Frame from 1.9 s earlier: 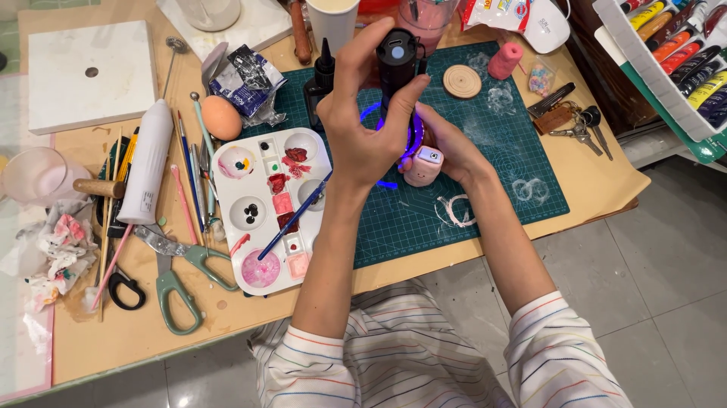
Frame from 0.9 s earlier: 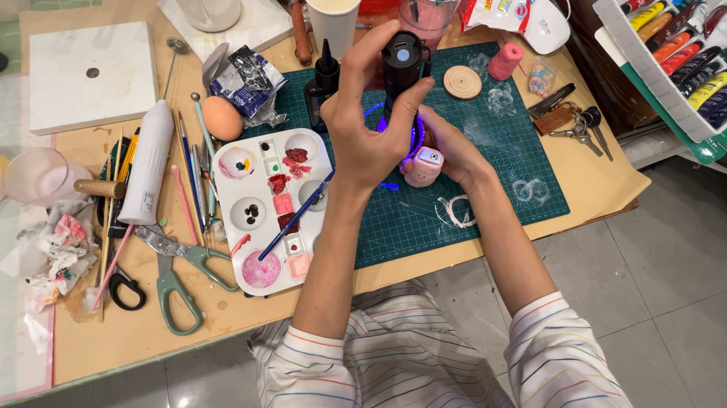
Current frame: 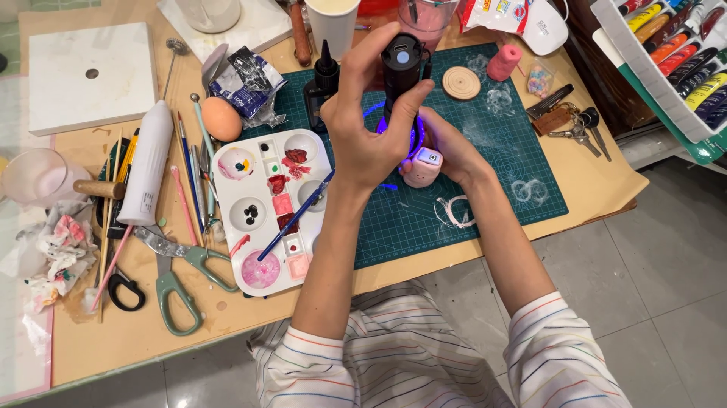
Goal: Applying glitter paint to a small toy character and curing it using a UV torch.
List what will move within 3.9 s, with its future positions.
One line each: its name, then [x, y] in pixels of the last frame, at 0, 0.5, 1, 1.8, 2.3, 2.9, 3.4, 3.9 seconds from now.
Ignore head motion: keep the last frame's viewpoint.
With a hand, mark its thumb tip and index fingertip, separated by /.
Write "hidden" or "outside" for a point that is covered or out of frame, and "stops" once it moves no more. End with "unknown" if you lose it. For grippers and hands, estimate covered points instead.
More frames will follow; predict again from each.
black UV torch: [402, 71] [399, 70] [398, 71] [399, 73] [400, 74] [398, 73] [401, 72] [415, 87]
round glossy dark red craft piece: [406, 134] [408, 133] [408, 133] [419, 127] [420, 127] [419, 126] [421, 126] [429, 118]
left hand: [425, 82]/[390, 36] [422, 80]/[386, 36] [421, 81]/[383, 29] [421, 82]/[383, 39] [424, 84]/[386, 41] [424, 83]/[387, 31] [424, 83]/[387, 31] [441, 106]/[399, 45]
right hand: [416, 106]/[396, 124] [420, 98]/[394, 116] [421, 100]/[395, 127] [435, 89]/[395, 102] [434, 94]/[409, 97] [432, 95]/[407, 94] [434, 97]/[410, 106] [443, 91]/[414, 93]

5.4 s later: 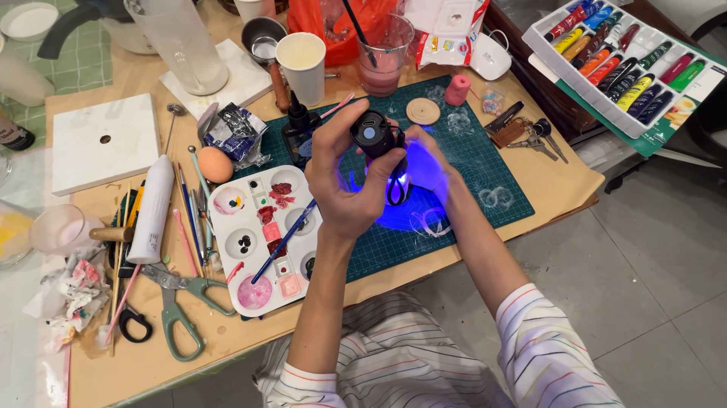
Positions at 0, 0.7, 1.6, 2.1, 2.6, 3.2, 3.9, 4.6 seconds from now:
black UV torch: [376, 136] [376, 135] [359, 113] [362, 132] [351, 138] [335, 140] [330, 148] [322, 145]
round glossy dark red craft piece: hidden hidden [385, 159] [369, 167] [374, 166] [381, 164] [378, 157] [376, 157]
left hand: [401, 149]/[360, 106] [400, 147]/[357, 104] [381, 119]/[342, 83] [386, 143]/[350, 103] [378, 148]/[337, 115] [358, 146]/[312, 121] [359, 150]/[307, 127] [347, 147]/[296, 125]
right hand: [404, 135]/[374, 141] [405, 137]/[369, 144] [380, 144]/[361, 147] [383, 148]/[367, 155] [390, 134]/[368, 141] [386, 135]/[366, 147] [386, 131]/[364, 153] [372, 154]/[366, 157]

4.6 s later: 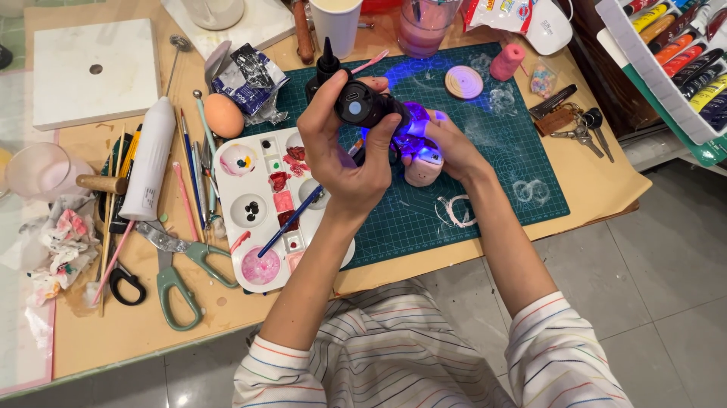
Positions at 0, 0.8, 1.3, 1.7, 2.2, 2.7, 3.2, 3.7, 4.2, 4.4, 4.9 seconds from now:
black UV torch: [368, 109] [404, 121] [425, 136] [426, 134] [417, 134] [405, 129] [397, 123] stops
left hand: [396, 114]/[342, 80] [420, 125]/[376, 98] [441, 147]/[412, 120] [439, 141]/[413, 116] [434, 139]/[402, 109] [427, 136]/[389, 111] [419, 131]/[379, 102] [416, 129]/[370, 98] [416, 128]/[370, 99] stops
right hand: [408, 121]/[399, 124] [426, 90]/[400, 115] [423, 90]/[398, 110] [425, 102]/[403, 121] stops

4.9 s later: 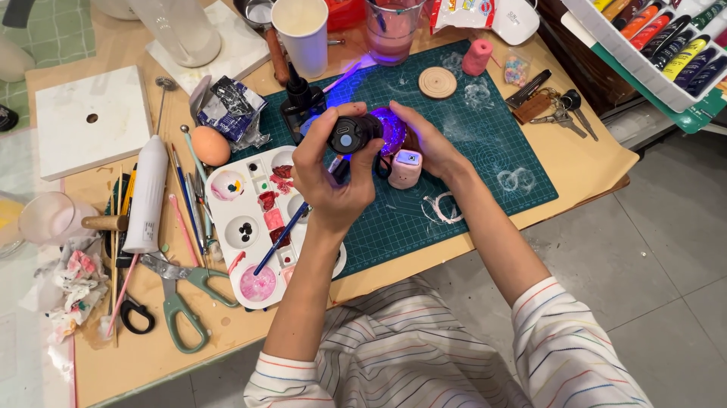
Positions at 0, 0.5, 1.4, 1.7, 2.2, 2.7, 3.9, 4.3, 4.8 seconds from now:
left hand: [381, 136]/[332, 116] [380, 135]/[328, 116] [379, 134]/[328, 116] [378, 135]/[327, 116] [378, 134]/[326, 115] [383, 134]/[334, 111] [391, 135]/[348, 110] stops
right hand: [395, 104]/[379, 123] [394, 124]/[386, 125] [393, 113]/[379, 131] [403, 94]/[375, 124] [402, 102]/[379, 115] stops

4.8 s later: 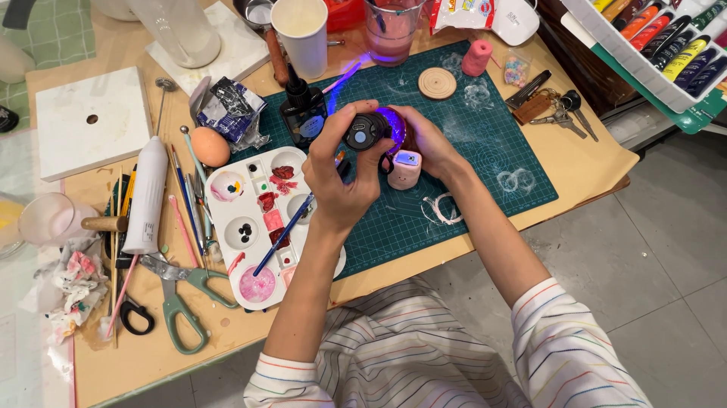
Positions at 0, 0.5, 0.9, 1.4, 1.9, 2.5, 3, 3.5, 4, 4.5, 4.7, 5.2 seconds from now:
black UV torch: [367, 130] [367, 130] [371, 132] [382, 137] [386, 137] [385, 137] [380, 135] stops
left hand: [391, 136]/[351, 112] [391, 134]/[351, 109] [394, 137]/[352, 112] [402, 143]/[371, 117] [404, 145]/[377, 118] [404, 145]/[377, 119] [398, 141]/[369, 116] stops
right hand: [399, 105]/[378, 118] [397, 105]/[378, 120] [397, 106]/[380, 116] [396, 107]/[381, 119] [396, 107]/[382, 120] [399, 102]/[381, 121] [390, 106]/[374, 126] [388, 112]/[376, 125] [391, 107]/[375, 122] [402, 121]/[388, 128] [409, 135]/[384, 130] [404, 132]/[391, 122]

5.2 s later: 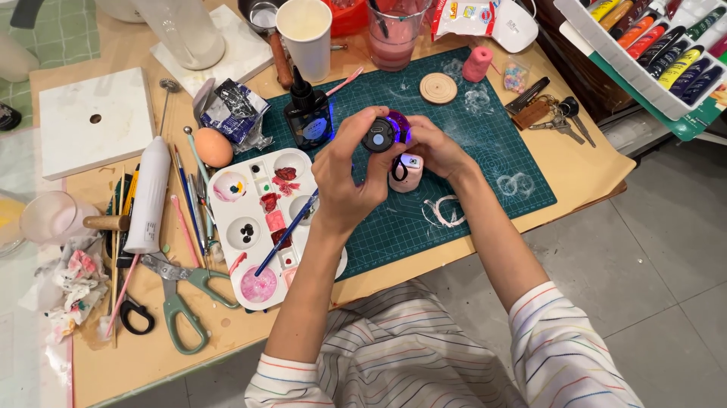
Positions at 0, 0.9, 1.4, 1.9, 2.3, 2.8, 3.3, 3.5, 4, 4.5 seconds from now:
left hand: [402, 141]/[370, 115] [401, 142]/[369, 115] [401, 142]/[369, 114] [400, 143]/[369, 116] [401, 142]/[368, 116] [393, 136]/[355, 111] [393, 137]/[354, 111] [393, 137]/[354, 111] [393, 137]/[355, 111] [401, 142]/[368, 116]
right hand: [406, 135]/[393, 125] [398, 140]/[385, 128] [407, 127]/[390, 127] [404, 106]/[387, 119] [404, 103]/[385, 119] [407, 100]/[377, 122] [406, 109]/[379, 125] [405, 100]/[379, 121] stops

